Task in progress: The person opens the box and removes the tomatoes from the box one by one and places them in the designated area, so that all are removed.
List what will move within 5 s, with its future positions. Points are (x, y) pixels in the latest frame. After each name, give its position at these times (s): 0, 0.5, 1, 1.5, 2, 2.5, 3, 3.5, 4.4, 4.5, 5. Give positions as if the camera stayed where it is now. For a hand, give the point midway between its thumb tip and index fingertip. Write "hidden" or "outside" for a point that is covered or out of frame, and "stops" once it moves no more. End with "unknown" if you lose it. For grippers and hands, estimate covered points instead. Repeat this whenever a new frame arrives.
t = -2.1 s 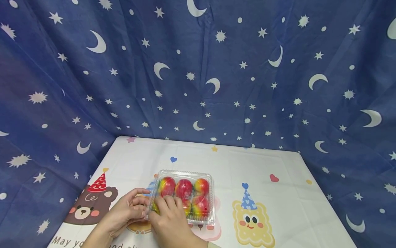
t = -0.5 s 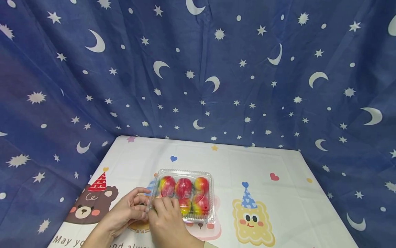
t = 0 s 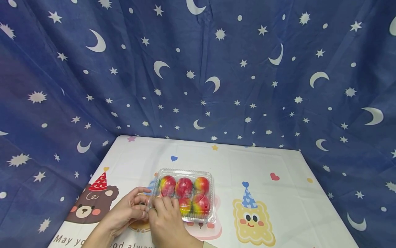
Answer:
right hand: (153, 217) (151, 210) (150, 209) (150, 205) (149, 203) (151, 202) (152, 202) (158, 200) (166, 192) (168, 192) (173, 188)

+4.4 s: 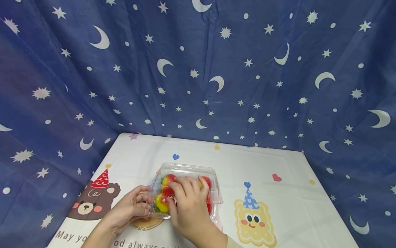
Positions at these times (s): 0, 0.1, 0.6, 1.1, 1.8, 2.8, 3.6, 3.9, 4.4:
clear plastic clamshell box: (186, 192) (186, 191) (186, 191) (186, 191) (186, 190) (186, 187) (186, 185) stops
right hand: (168, 192) (170, 191) (175, 187) (182, 181) (193, 171) (207, 162) (214, 155) (216, 152) (217, 148)

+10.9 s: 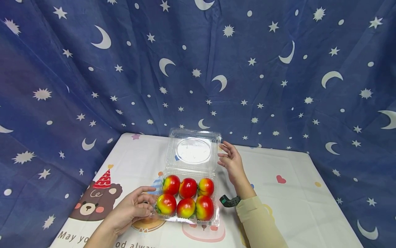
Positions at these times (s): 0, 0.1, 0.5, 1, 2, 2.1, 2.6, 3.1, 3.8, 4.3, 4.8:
right hand: (221, 149) (221, 149) (221, 151) (221, 151) (220, 153) (220, 154) (220, 155) (219, 156) (222, 156) stops

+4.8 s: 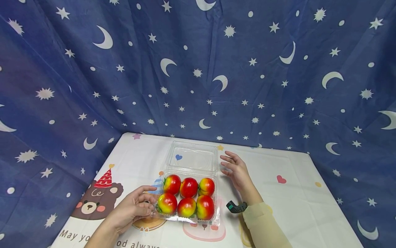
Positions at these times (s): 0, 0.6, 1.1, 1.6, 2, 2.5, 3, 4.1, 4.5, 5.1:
right hand: (224, 157) (223, 159) (220, 164) (215, 170) (213, 173) (210, 176) (207, 178) stops

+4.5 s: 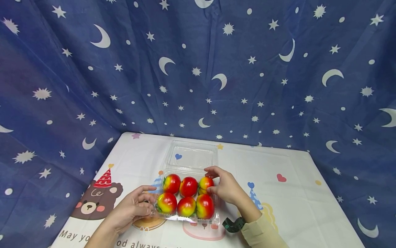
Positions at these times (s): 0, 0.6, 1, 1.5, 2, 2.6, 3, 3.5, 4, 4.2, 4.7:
red and yellow tomato: (206, 185) (206, 184) (206, 185) (206, 184) (206, 183) (206, 182) (206, 181) (207, 180) stops
right hand: (205, 180) (205, 179) (205, 179) (205, 178) (205, 178) (206, 176) (207, 175) (208, 173) stops

